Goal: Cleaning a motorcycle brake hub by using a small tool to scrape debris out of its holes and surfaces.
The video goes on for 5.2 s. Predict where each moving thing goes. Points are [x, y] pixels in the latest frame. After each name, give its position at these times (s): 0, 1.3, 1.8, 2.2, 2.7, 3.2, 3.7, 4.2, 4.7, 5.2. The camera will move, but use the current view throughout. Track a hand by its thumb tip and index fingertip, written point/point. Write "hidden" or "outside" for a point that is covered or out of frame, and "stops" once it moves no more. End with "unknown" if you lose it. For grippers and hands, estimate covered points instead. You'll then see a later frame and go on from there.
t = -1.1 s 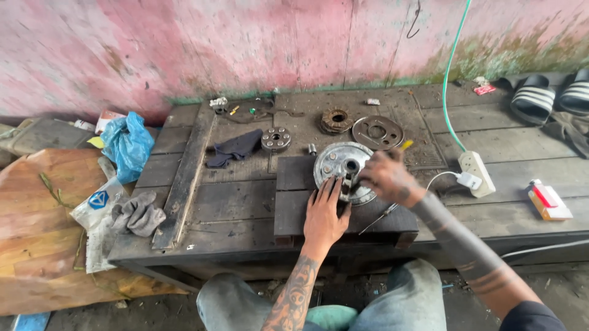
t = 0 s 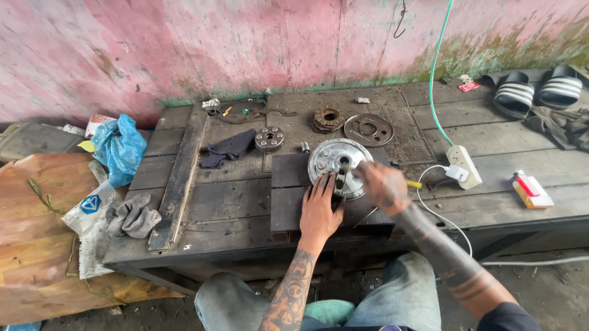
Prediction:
yellow-handled scraping tool: [385, 177] [393, 172] [419, 156] [378, 172] [378, 172] [377, 173] [372, 176] [381, 181] [373, 177] [393, 182]
right hand: [362, 177]/[362, 170] [369, 167]/[375, 166] [392, 150]/[399, 147] [353, 170]/[358, 168] [357, 169]/[360, 169] [353, 169]/[358, 168] [346, 170]/[352, 169] [357, 174]/[364, 175] [351, 170]/[356, 170] [365, 177]/[371, 176]

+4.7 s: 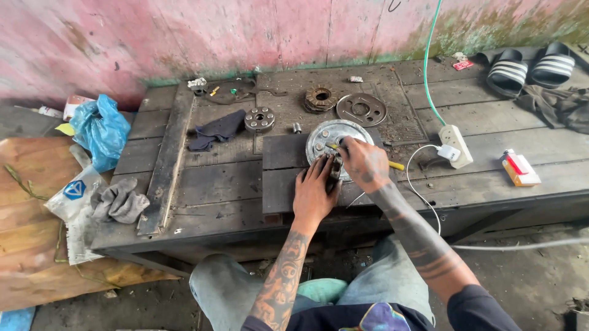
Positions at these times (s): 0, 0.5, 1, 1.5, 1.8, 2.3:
yellow-handled scraping tool: [365, 156] [386, 160] [380, 158] [384, 162] [381, 161] [378, 164]
right hand: [343, 151]/[348, 150] [357, 157]/[363, 156] [354, 157]/[360, 156] [361, 158]/[365, 157] [359, 156]/[365, 156] [352, 154]/[357, 154]

